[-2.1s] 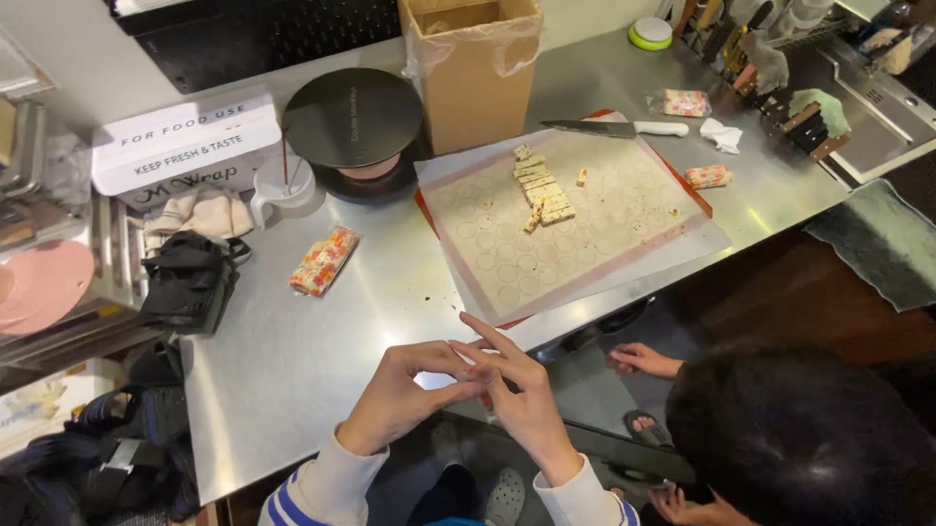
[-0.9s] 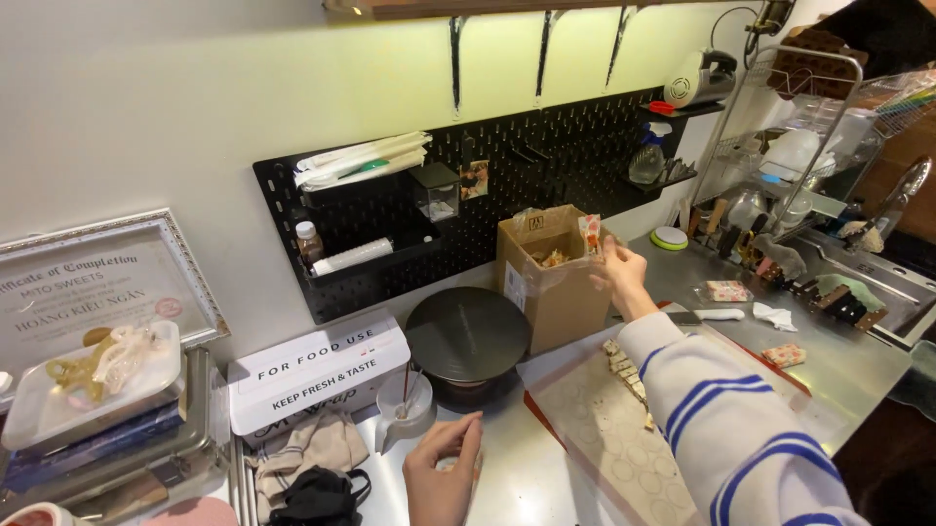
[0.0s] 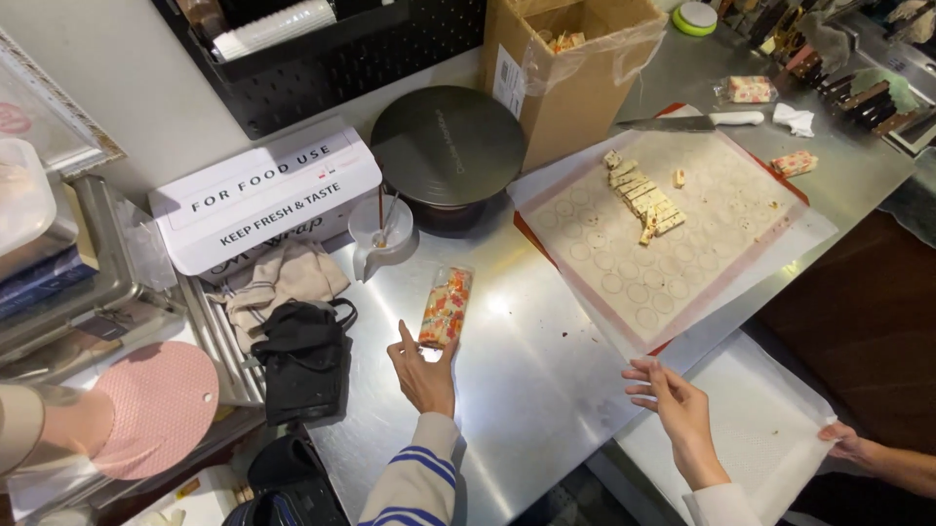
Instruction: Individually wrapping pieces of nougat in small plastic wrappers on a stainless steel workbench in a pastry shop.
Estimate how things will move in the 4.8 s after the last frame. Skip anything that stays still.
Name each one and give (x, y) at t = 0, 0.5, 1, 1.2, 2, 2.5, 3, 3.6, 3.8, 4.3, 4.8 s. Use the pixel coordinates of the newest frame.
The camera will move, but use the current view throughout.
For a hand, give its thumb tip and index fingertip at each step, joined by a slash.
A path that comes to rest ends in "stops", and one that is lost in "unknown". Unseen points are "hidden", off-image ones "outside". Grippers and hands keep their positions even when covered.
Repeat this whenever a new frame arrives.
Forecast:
small floral plastic wrapper: hidden (433, 354) (452, 379) (483, 389) (686, 390) (665, 385) (754, 389) (836, 399) (782, 384) (692, 308) (698, 272)
left hand: (455, 343)/(399, 325) (438, 358)/(402, 346) (459, 389)/(445, 398) (494, 403)/(478, 411) (684, 398)/(671, 387) (672, 389)/(659, 370) (741, 395)/(737, 388) (823, 406)/(832, 394) (777, 389)/(768, 380) (686, 316)/(679, 303) (679, 282)/(676, 284)
right hand: (655, 362)/(633, 363) (648, 362)/(621, 359) (677, 367)/(648, 368) (690, 370)/(655, 370) (708, 373)/(705, 343) (769, 386)/(722, 357) (851, 401)/(779, 375) (851, 403)/(787, 416) (781, 392)/(788, 434) (683, 325)/(685, 337) (703, 275)/(718, 302)

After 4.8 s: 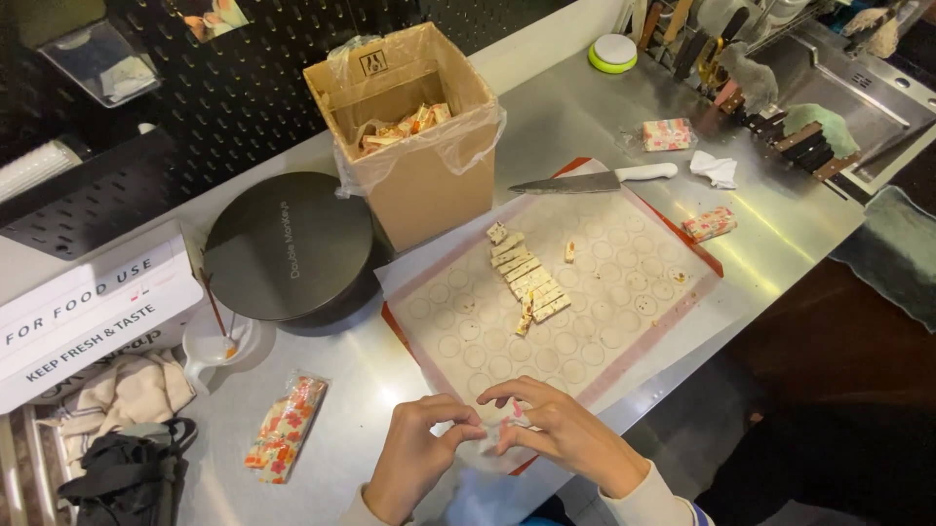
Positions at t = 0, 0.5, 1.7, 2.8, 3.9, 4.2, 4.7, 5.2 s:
small floral plastic wrapper: (502, 419) (567, 354) (542, 351) (549, 348) (479, 329) (464, 340) (457, 363) (460, 407)
short nougat piece: (569, 251) (569, 251) (569, 251) (569, 251) (575, 244) (542, 266) (499, 332) (496, 360)
left hand: (485, 428)/(481, 431) (555, 362)/(551, 353) (515, 358)/(525, 356) (534, 343)/(543, 346) (477, 333)/(474, 330) (459, 348)/(456, 343) (445, 367)/(454, 361) (458, 391)/(481, 380)
right hand: (495, 431)/(510, 466) (560, 367)/(565, 395) (546, 360)/(539, 372) (539, 374)/(536, 384) (568, 250)/(571, 234) (548, 271)/(547, 259) (505, 347)/(501, 321) (505, 370)/(498, 346)

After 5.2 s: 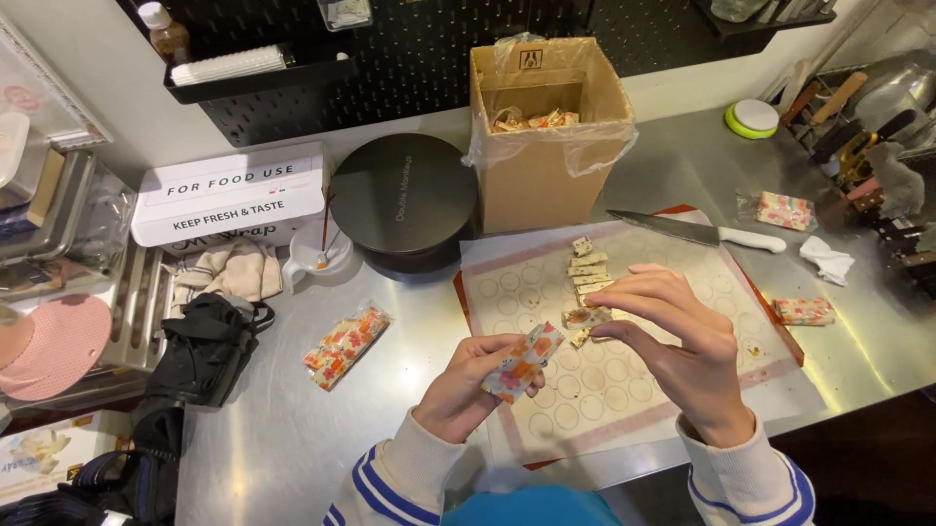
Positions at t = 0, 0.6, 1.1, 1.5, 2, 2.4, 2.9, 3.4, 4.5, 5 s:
small floral plastic wrapper: (522, 362) (520, 377) (525, 390) (527, 395) (532, 385) (538, 377) (539, 378) (560, 356) (536, 370) (530, 370)
short nougat piece: (585, 317) (561, 345) (562, 359) (558, 367) (567, 353) (561, 326) (568, 333) (581, 333) (553, 332) (541, 348)
left hand: (526, 347)/(547, 348) (522, 357)/(540, 351) (528, 371)/(548, 370) (534, 378)/(549, 375) (536, 367)/(556, 364) (540, 357)/(562, 350) (545, 358)/(563, 350) (550, 353)/(552, 351) (539, 340)/(552, 337) (537, 339)/(552, 334)
right hand: (589, 329)/(595, 302) (575, 359)/(574, 328) (582, 368)/(579, 343) (580, 362)/(567, 342) (576, 376)/(568, 335) (597, 314)/(578, 302) (604, 332)/(584, 319) (597, 336)/(588, 326) (578, 327)/(571, 317) (566, 342)/(554, 348)

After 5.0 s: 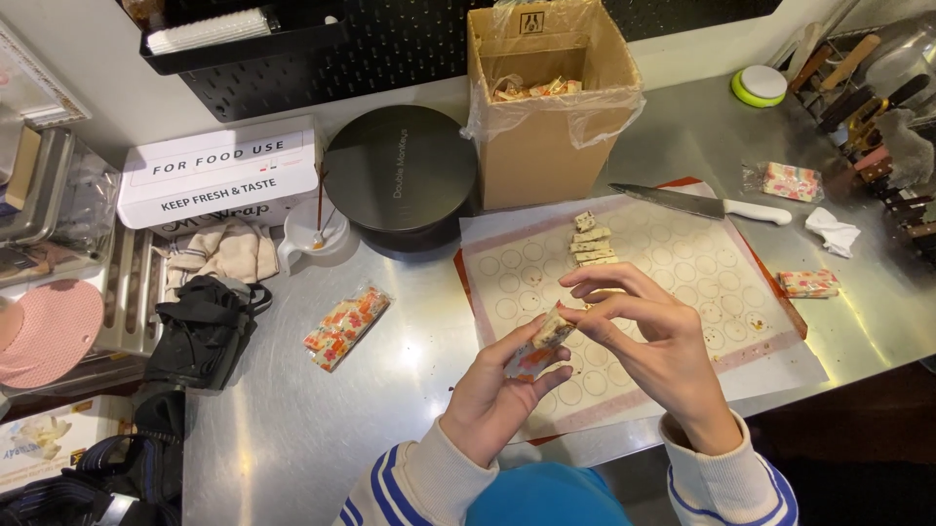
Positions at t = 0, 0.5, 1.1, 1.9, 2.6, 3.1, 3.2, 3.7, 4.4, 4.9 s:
small floral plastic wrapper: (538, 351) (541, 329) (536, 316) (532, 318) (529, 321) (510, 301) (525, 306) (559, 327) (534, 108) hidden
short nougat piece: (553, 329) (547, 325) (547, 309) (525, 318) (518, 323) (494, 305) (507, 308) hidden hidden hidden
left hand: (544, 318)/(559, 313) (541, 312)/(551, 321) (555, 324)/(540, 298) (555, 320)/(549, 302) (556, 322)/(548, 301) (523, 296)/(501, 272) (540, 300)/(508, 262) (582, 333)/(573, 315) (545, 79)/(543, 74) (563, 35)/(561, 38)
right hand: (577, 322)/(564, 328) (564, 350)/(557, 327) (576, 299)/(567, 303) (578, 303)/(549, 321) (564, 298)/(536, 333) (593, 301)/(586, 277) (565, 307)/(583, 272) (574, 300)/(576, 245) (706, 261)/(710, 233) (685, 300)/(674, 280)

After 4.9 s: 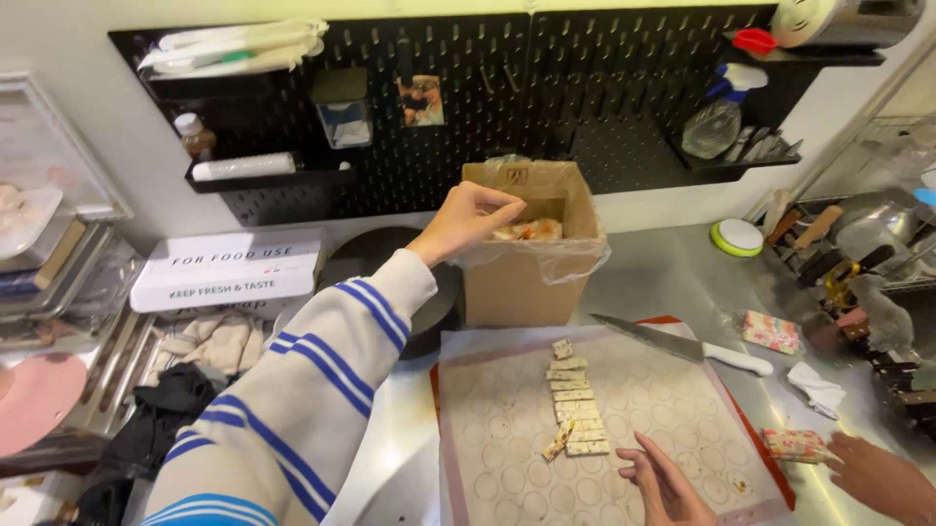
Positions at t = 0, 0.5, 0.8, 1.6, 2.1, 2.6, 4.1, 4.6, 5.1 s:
small floral plastic wrapper: hidden hidden hidden (269, 480) (346, 442) (436, 465) outside outside outside
left hand: (522, 206)/(525, 206) (265, 449)/(265, 461) (287, 457)/(278, 466) (270, 470)/(268, 460) (358, 433)/(360, 424) (435, 490)/(433, 442) outside outside outside
right hand: (639, 458)/(633, 434) (593, 443)/(585, 435) (535, 455)/(532, 447) (539, 484)/(536, 469) (560, 513)/(555, 499) (538, 491)/(527, 475) outside outside outside

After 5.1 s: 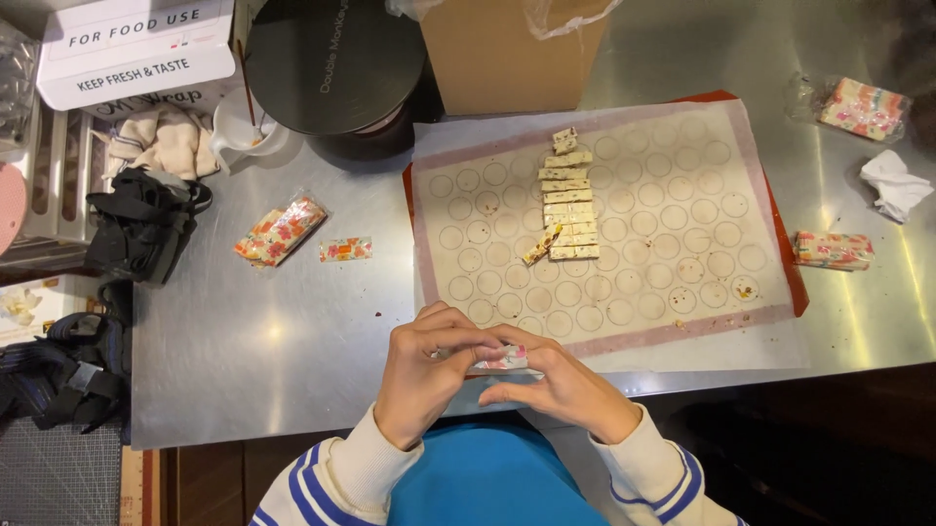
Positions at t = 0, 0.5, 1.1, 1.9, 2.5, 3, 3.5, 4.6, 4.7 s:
long nougat piece with fruit bits: (541, 244) (541, 244) (541, 244) (533, 251) (514, 255) (519, 296) (485, 310) stops
small floral plastic wrapper: (497, 358) (500, 332) (445, 285) (369, 272) (348, 293) (417, 331) (434, 379) (428, 368) (429, 368)
left hand: (502, 345)/(502, 345) (489, 319)/(498, 323) (434, 288)/(433, 282) (367, 266)/(370, 260) (342, 296)/(349, 289) (415, 333)/(413, 325) (440, 371)/(439, 370) (431, 362)/(428, 357) (431, 362)/(428, 357)
right hand: (472, 406)/(465, 380) (486, 348)/(474, 345) (470, 297)/(462, 281) (541, 261)/(539, 260) (514, 258)/(516, 257) (524, 296)/(539, 292) (476, 317)/(485, 309) (493, 303)/(483, 294) (491, 303)/(484, 298)

